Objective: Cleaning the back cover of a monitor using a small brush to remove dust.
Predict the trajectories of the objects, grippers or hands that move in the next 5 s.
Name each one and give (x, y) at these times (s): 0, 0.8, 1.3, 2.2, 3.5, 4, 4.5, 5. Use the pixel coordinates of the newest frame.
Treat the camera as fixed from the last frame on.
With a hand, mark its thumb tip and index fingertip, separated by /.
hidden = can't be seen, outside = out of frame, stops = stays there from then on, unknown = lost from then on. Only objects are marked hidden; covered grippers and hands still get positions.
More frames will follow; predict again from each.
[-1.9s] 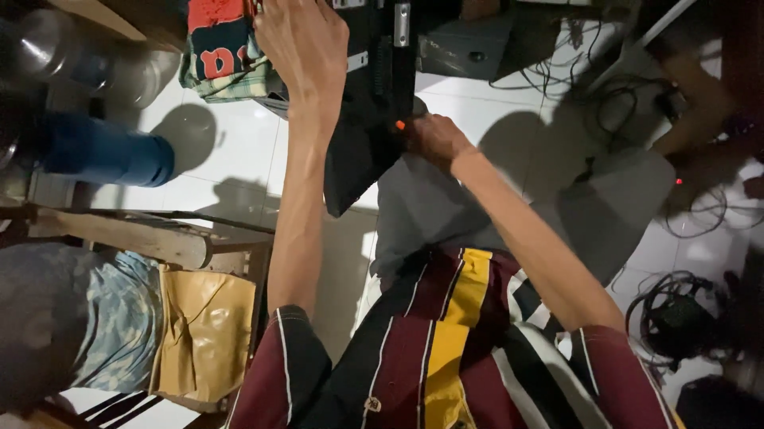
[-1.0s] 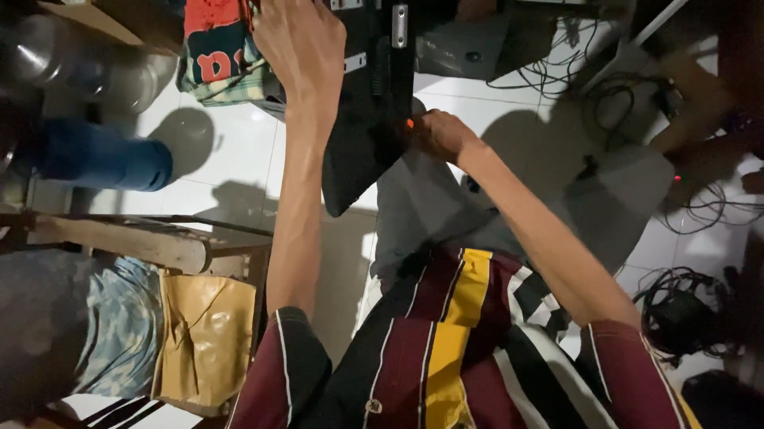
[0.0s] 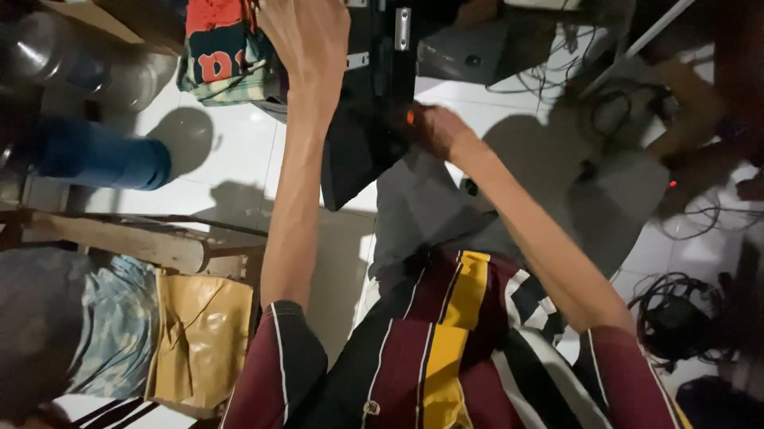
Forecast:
black plastic monitor back cover: (365, 70) (365, 71) (321, 65) (600, 130) (607, 128) (581, 152) (621, 148) (572, 160)
small paintbrush with orange-tipped handle: (409, 122) (412, 117) (537, 112) (732, 269) (673, 253) (647, 263) (717, 278) (699, 277)
right hand: (414, 128)/(417, 129) (410, 124)/(418, 128) (529, 91)/(518, 99) outside (714, 223)/(707, 215) (693, 217)/(685, 240) outside/(748, 241) (727, 238)/(714, 247)

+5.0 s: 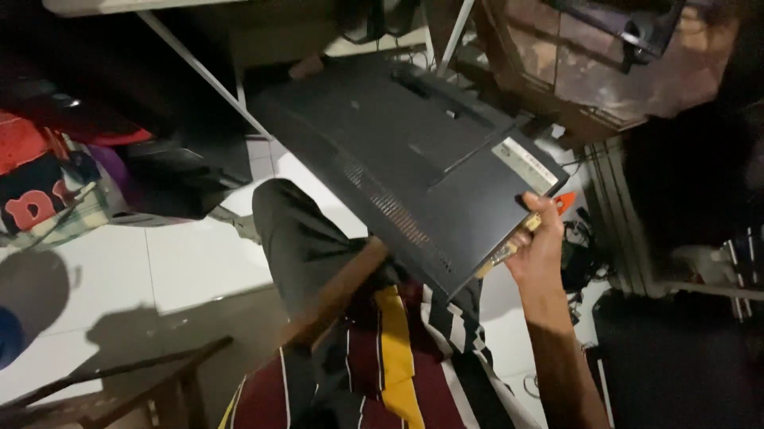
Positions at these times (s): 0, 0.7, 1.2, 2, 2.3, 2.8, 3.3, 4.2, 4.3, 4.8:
black plastic monitor back cover: (412, 161) (332, 158) (252, 160) (243, 190) (244, 193) (244, 188) (243, 180) (257, 179) (253, 173) (257, 165)
small paintbrush with orange-tipped handle: (525, 232) (423, 228) (442, 164) (334, 103) (328, 101) (311, 98) (291, 112) (320, 92) (315, 95) (315, 106)
left hand: (359, 181)/(391, 184) (288, 190)/(292, 192) (231, 224)/(233, 211) (190, 248)/(192, 218) (190, 249)/(194, 221) (195, 248)/(191, 217) (204, 235)/(202, 203) (205, 227)/(210, 224) (204, 224)/(212, 218) (200, 204)/(208, 206)
right hand: (530, 195)/(526, 204) (417, 198)/(423, 211) (454, 143)/(424, 162) (322, 111)/(318, 104) (317, 111)/(314, 101) (303, 104)/(303, 102) (284, 115)/(288, 119) (297, 89)/(307, 92) (297, 88)/(305, 93) (303, 106)/(308, 109)

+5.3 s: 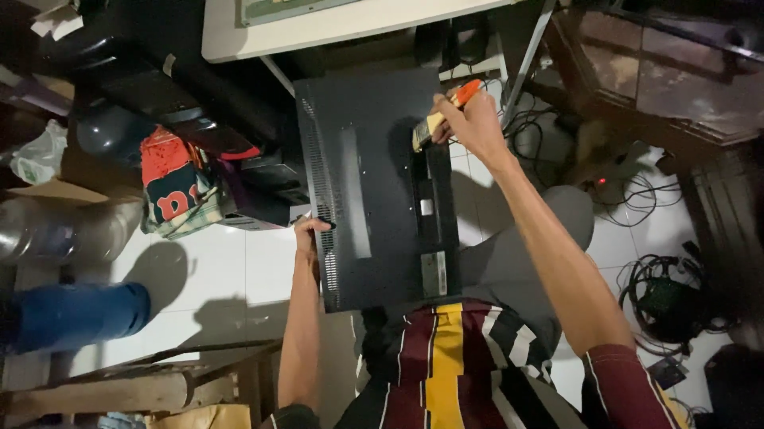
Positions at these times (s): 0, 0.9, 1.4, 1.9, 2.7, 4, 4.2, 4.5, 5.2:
black plastic monitor back cover: (377, 187) (376, 178) (390, 178) (410, 190) (401, 178) (380, 106) (374, 101) (377, 100) (360, 113)
small paintbrush with orange-tipped handle: (444, 113) (399, 124) (375, 187) (377, 110) (390, 135) (397, 226) (401, 209) (410, 213) (459, 186)
left hand: (322, 217)/(323, 218) (330, 207)/(337, 212) (342, 215)/(344, 194) (358, 220)/(364, 199) (349, 208)/(354, 195) (333, 150)/(334, 142) (324, 129)/(333, 126) (312, 125)/(321, 120) (299, 143)/(315, 139)
right hand: (424, 113)/(427, 119) (387, 135)/(395, 128) (381, 184)/(373, 180) (368, 123)/(372, 120) (382, 150)/(381, 146) (393, 229)/(389, 226) (399, 214)/(393, 211) (406, 215)/(401, 211) (448, 188)/(452, 188)

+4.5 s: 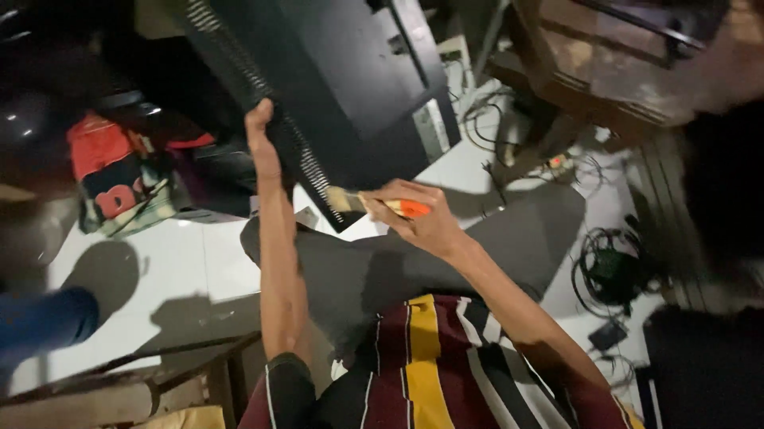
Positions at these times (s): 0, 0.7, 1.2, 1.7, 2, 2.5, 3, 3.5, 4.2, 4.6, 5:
black plastic monitor back cover: (334, 77) (317, 92) (282, 103) (290, 117) (310, 143) (327, 150) (353, 157) (385, 176) (403, 190) (380, 195) (365, 209)
small paintbrush with orange-tipped handle: (377, 204) (427, 172) (449, 148) (438, 155) (449, 138) (404, 154) (373, 197) (364, 111) (424, 7) (500, 70) (492, 103)
left hand: (263, 107)/(273, 101) (249, 128)/(268, 122) (232, 157)/(251, 146) (250, 179)/(265, 171) (250, 193)/(270, 185) (270, 188)/(293, 183) (296, 194)/(303, 188) (344, 206)/(327, 202) (360, 219)/(349, 204) (339, 227)/(330, 211) (321, 242)/(317, 220)
right hand: (372, 206)/(368, 202) (416, 173)/(420, 173) (432, 152)/(436, 148) (428, 152)/(427, 147) (435, 136)/(433, 135) (395, 158)/(390, 156) (373, 201)/(369, 198) (354, 126)/(348, 116) (409, 16)/(403, 8) (481, 69)/(490, 80) (482, 102)/(486, 116)

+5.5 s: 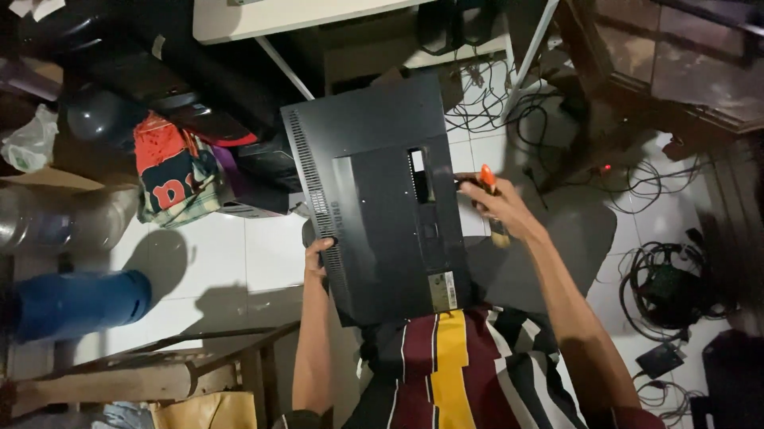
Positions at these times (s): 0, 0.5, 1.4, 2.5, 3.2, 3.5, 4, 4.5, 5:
black plastic monitor back cover: (380, 203) (380, 197) (395, 178) (401, 172) (403, 168) (404, 170) (395, 167) (395, 170) (409, 172)
small paintbrush with orange-tipped handle: (493, 205) (483, 192) (428, 149) (474, 165) (441, 150) (448, 144) (442, 140) (431, 144) (409, 131)
left hand: (329, 243)/(335, 231) (335, 201)/(357, 205) (282, 131)/(253, 107) (297, 79)/(286, 108) (296, 71)/(283, 97) (296, 74)/(284, 101) (285, 79)/(279, 106) (288, 87)/(277, 109) (298, 82)/(285, 105)
right hand: (463, 184)/(462, 191) (452, 189)/(450, 187) (401, 174)/(408, 154) (461, 143)/(467, 159) (429, 148)/(441, 143) (435, 141)/(439, 140) (436, 152)/(427, 131) (423, 149)/(441, 156) (413, 143)/(434, 142)

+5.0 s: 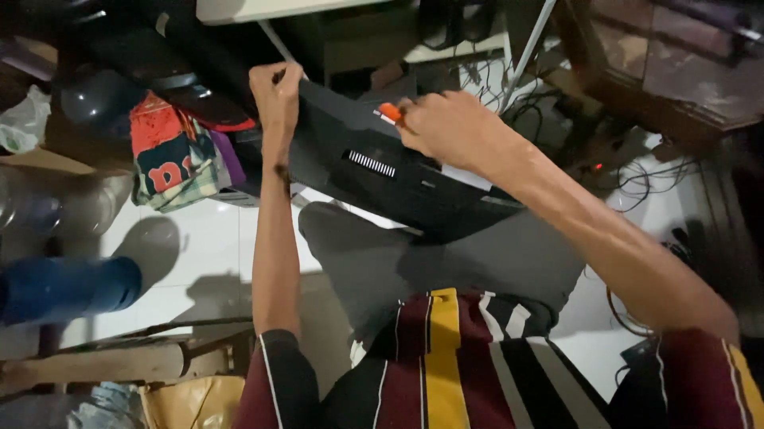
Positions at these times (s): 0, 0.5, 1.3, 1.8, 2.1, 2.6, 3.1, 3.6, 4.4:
black plastic monitor back cover: (400, 164) (398, 169) (394, 189) (389, 199) (388, 191) (390, 190) (383, 209) (381, 177) (381, 167)
small paintbrush with orange-tipped handle: (400, 122) (418, 125) (413, 155) (440, 139) (410, 174) (438, 124) (478, 210) (443, 228) (460, 185)
left hand: (296, 77)/(283, 98) (298, 75)/(285, 98) (275, 106)/(270, 124) (271, 116)/(267, 135) (274, 106)/(267, 124) (278, 101)/(279, 121) (261, 116)/(269, 132) (254, 121)/(253, 108) (340, 182)/(329, 198)
right hand: (404, 132)/(423, 132) (410, 130)/(423, 122) (396, 161)/(401, 153) (416, 141)/(420, 139) (395, 174)/(421, 186) (427, 128)/(442, 124) (447, 234)/(444, 215) (415, 237)/(418, 219) (432, 167)/(426, 170)

